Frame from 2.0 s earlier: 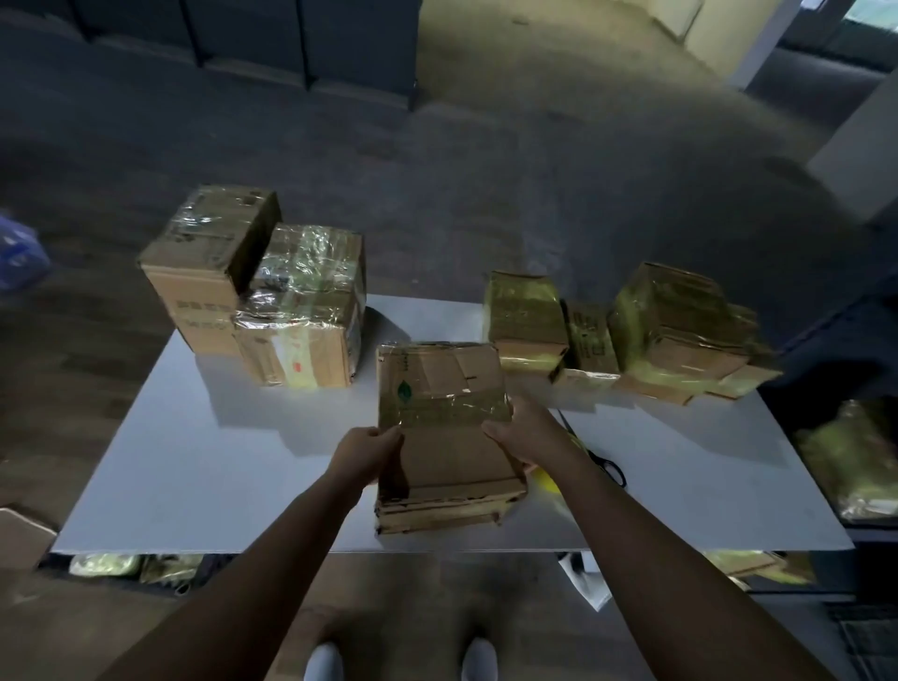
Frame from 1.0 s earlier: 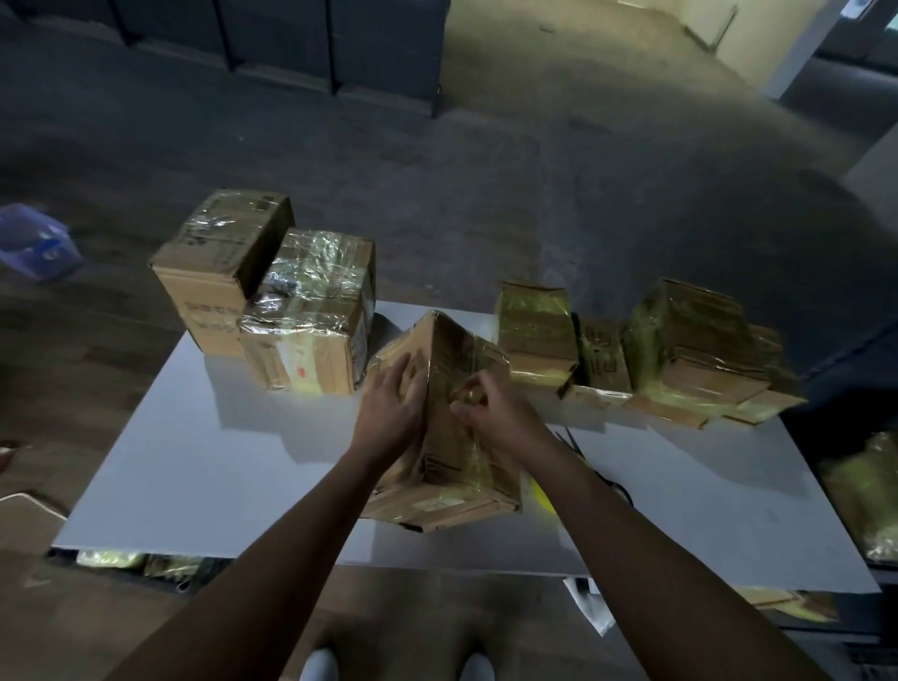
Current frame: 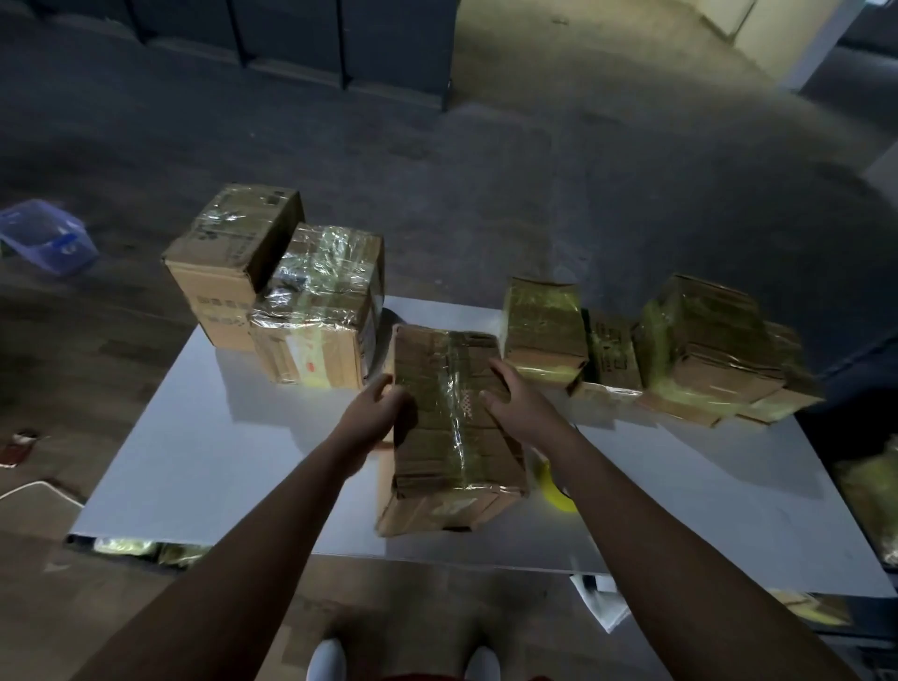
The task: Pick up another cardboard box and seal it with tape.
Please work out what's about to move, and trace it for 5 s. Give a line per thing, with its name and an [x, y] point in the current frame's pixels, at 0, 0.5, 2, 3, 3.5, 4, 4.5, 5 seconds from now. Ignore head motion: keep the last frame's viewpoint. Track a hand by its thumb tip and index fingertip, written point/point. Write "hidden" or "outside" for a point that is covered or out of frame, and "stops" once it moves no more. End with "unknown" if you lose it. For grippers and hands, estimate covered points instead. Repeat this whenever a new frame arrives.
brown cardboard box with green logo: [448, 428] [449, 433] [429, 434] [418, 438] stops
yellow tape roll: [554, 487] [554, 487] [554, 487] [554, 487] [554, 487] [648, 473] [666, 448] [600, 411]
left hand: [412, 391]/[414, 390] [409, 405]/[388, 397] [417, 410]/[381, 417] [397, 447]/[399, 430] [495, 450]/[502, 438] [575, 475]/[573, 478] [551, 432]/[548, 417] [511, 377]/[518, 370]
right hand: [478, 391]/[491, 356] [487, 388]/[498, 376] [444, 427]/[483, 396] [431, 431]/[464, 392] [507, 425]/[513, 412] [595, 474]/[603, 467] [591, 449]/[591, 444] [537, 388]/[527, 382]

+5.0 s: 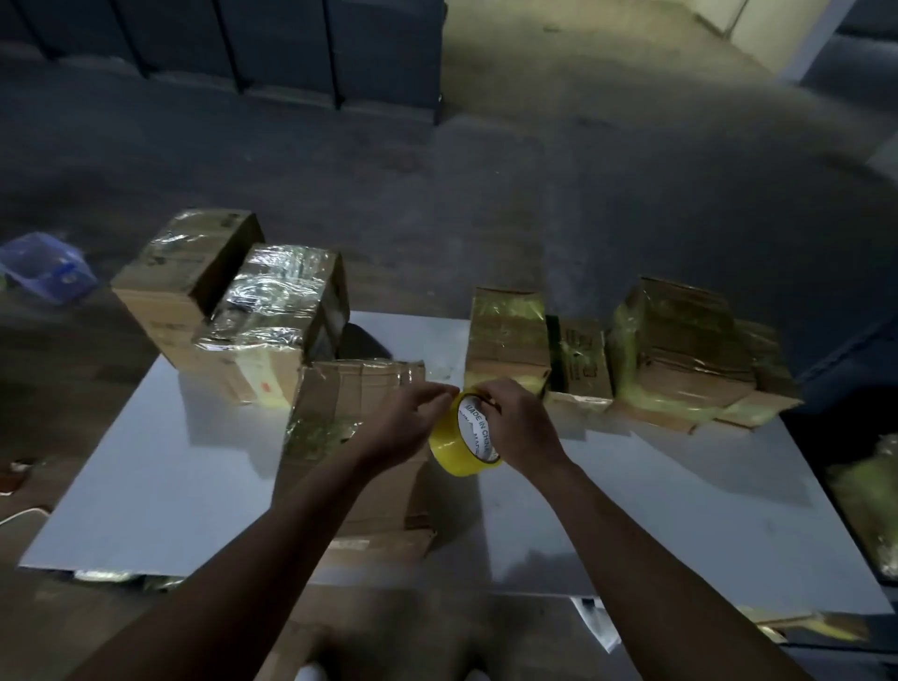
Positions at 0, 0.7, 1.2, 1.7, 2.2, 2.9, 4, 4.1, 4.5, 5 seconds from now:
yellow tape roll: [467, 434] [419, 439] [418, 436] [414, 437] [414, 444] [382, 407] [377, 411] [375, 412] [386, 421] [361, 423]
left hand: [448, 393]/[458, 385] [375, 409]/[386, 405] [371, 408]/[376, 407] [366, 414]/[369, 409] [368, 418]/[365, 423] [333, 391]/[335, 406] [337, 402]/[340, 412] [332, 407]/[335, 412] [315, 400]/[312, 416] [298, 408]/[291, 421]
right hand: [481, 402]/[474, 396] [411, 405]/[409, 403] [408, 406]/[402, 398] [407, 405]/[401, 395] [399, 418]/[388, 414] [388, 385]/[382, 392] [370, 390]/[367, 397] [370, 390]/[367, 401] [363, 401]/[389, 415] [333, 401]/[354, 407]

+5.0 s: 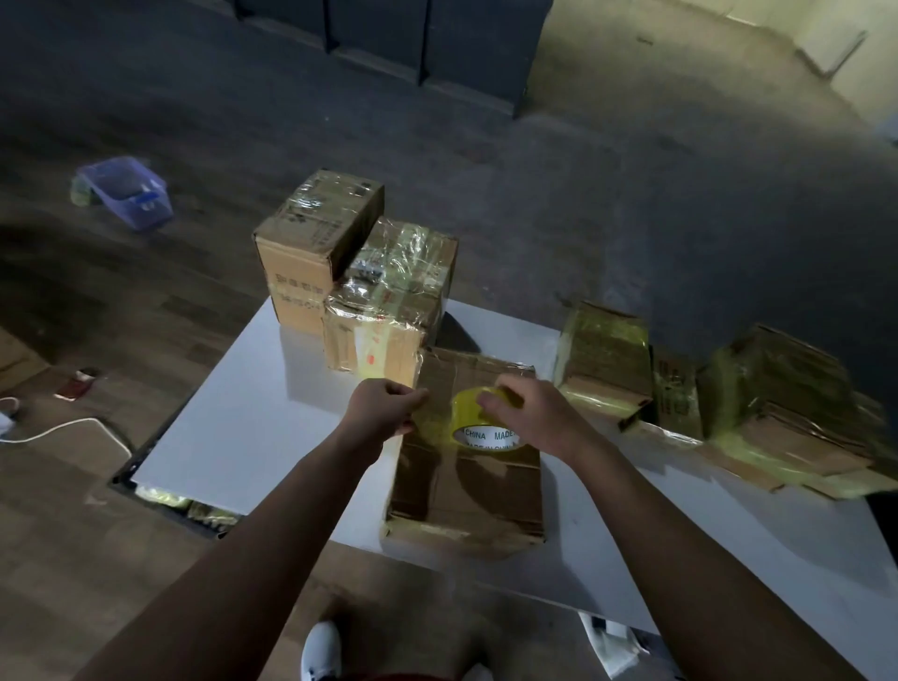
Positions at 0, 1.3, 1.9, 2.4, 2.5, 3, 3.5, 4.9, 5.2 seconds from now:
brown cardboard box with green logo: [466, 455] [468, 450] [467, 452] [479, 455] [479, 452] [478, 450] [472, 450] [475, 446] [486, 440]
yellow tape roll: [487, 420] [449, 417] [466, 417] [516, 425] [513, 425] [522, 427] [523, 430] [583, 460] [588, 441]
left hand: [427, 392]/[419, 403] [417, 427]/[415, 449] [427, 403]/[406, 407] [456, 452]/[449, 426] [461, 464]/[443, 432] [472, 458]/[456, 408] [489, 477]/[469, 448] [535, 466]/[537, 417] [544, 469]/[552, 403]
right hand: [476, 395]/[486, 403] [443, 378]/[463, 401] [464, 389]/[480, 411] [500, 383]/[535, 408] [498, 382]/[531, 410] [515, 381]/[540, 420] [522, 388]/[535, 428] [575, 424]/[597, 457] [589, 403]/[609, 443]

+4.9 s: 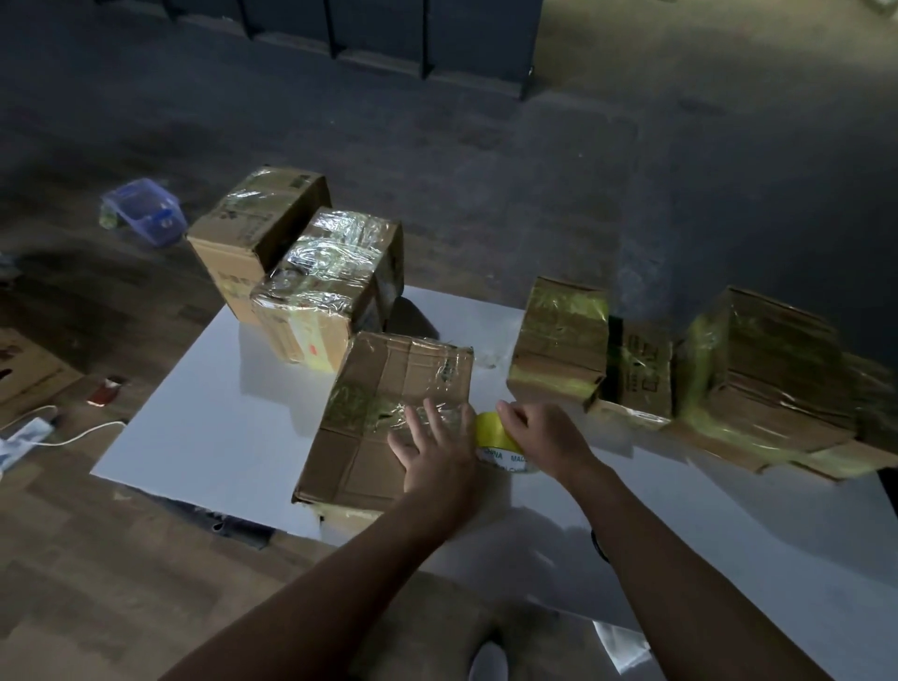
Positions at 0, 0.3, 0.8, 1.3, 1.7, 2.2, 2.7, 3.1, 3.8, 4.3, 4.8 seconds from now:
brown cardboard box with green logo: [390, 430] [391, 423] [396, 413] [424, 416] [411, 423] [422, 421] [423, 419] [420, 418] [425, 412] [394, 412] [406, 424]
yellow tape roll: [502, 441] [500, 420] [456, 384] [451, 379] [418, 382] [444, 387] [474, 392] [473, 389] [513, 440] [482, 423] [428, 390]
left hand: [458, 449]/[461, 398] [457, 452]/[467, 382] [412, 412]/[426, 353] [388, 413]/[414, 362] [379, 425]/[390, 367] [426, 424]/[421, 368] [438, 419]/[428, 370] [460, 435]/[446, 371] [495, 445]/[471, 383] [447, 426]/[445, 360] [370, 429]/[379, 354]
right hand: [497, 404]/[515, 437] [503, 380]/[521, 422] [454, 337]/[480, 376] [450, 340]/[458, 364] [414, 344]/[436, 376] [439, 343]/[452, 376] [462, 345]/[479, 379] [481, 347]/[487, 388] [504, 403]/[518, 431] [485, 383]/[499, 422] [432, 350]/[452, 386]

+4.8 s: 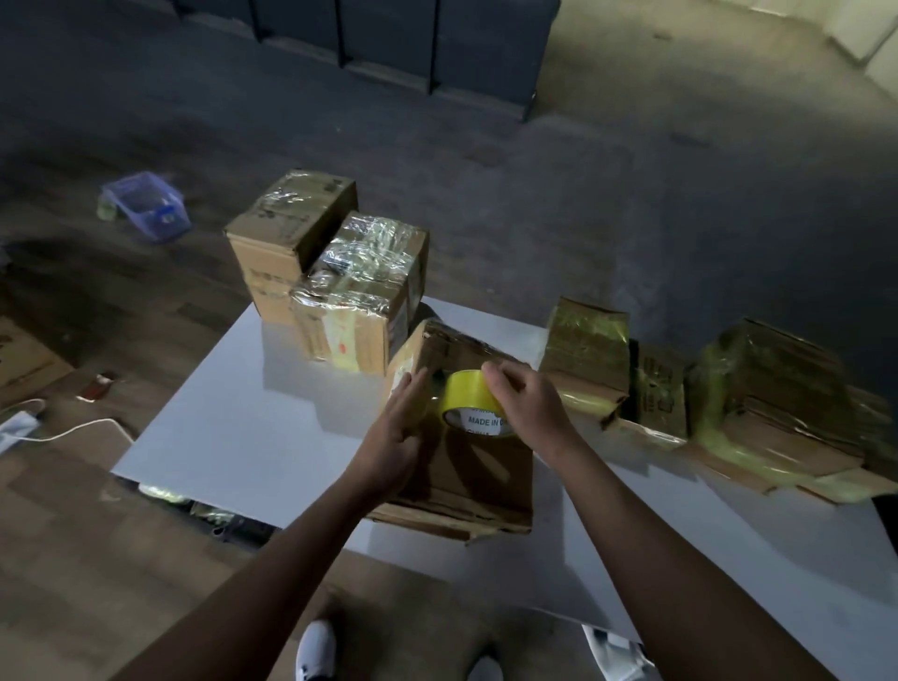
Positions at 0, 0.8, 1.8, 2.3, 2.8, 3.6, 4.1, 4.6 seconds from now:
brown cardboard box with green logo: [455, 435] [430, 439] [443, 436] [439, 436] [441, 432] [440, 432] [442, 433] [437, 428]
yellow tape roll: [477, 403] [458, 413] [479, 415] [519, 417] [530, 421] [543, 449] [540, 454] [534, 448]
left hand: [418, 438]/[431, 366] [411, 437]/[390, 386] [450, 445]/[440, 391] [457, 455]/[459, 402] [519, 488]/[499, 409] [497, 458]/[486, 407] [502, 455]/[496, 411] [506, 459]/[505, 408]
right hand: [485, 365]/[499, 400] [453, 367]/[481, 399] [481, 371]/[508, 409] [512, 376]/[540, 410] [534, 382]/[545, 416] [551, 422]/[569, 449] [556, 429]/[556, 454] [550, 419]/[558, 450]

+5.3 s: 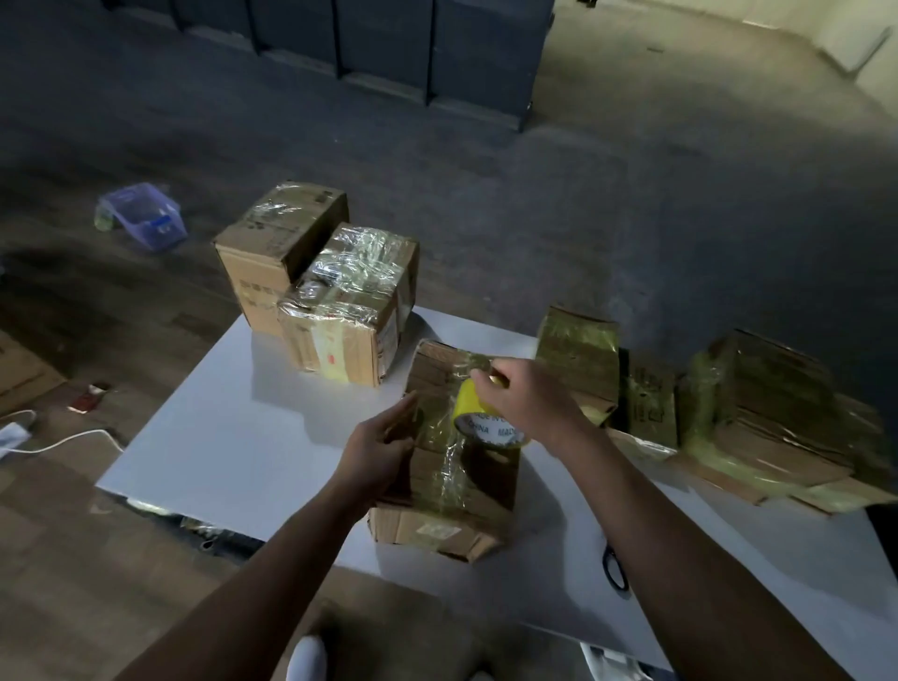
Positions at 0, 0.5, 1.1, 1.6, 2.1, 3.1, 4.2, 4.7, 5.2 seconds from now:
brown cardboard box with green logo: [448, 451] [456, 452] [453, 450] [453, 449] [447, 447] [427, 469] [437, 463] stops
yellow tape roll: [487, 411] [484, 410] [509, 417] [567, 441] [550, 457] [413, 417] [499, 441] [486, 432] [505, 442]
left hand: [409, 443]/[420, 387] [460, 443]/[449, 386] [489, 442]/[476, 390] [507, 466]/[475, 400] [501, 453]/[482, 407] [384, 451]/[396, 410] [415, 451]/[417, 399] [415, 472]/[419, 434] [424, 466]/[422, 439]
right hand: [474, 371]/[508, 396] [489, 374]/[495, 401] [502, 368]/[533, 401] [558, 400]/[586, 434] [546, 417]/[553, 452] [413, 385]/[436, 409] [495, 395]/[521, 426] [479, 395]/[504, 428] [489, 400]/[523, 432]

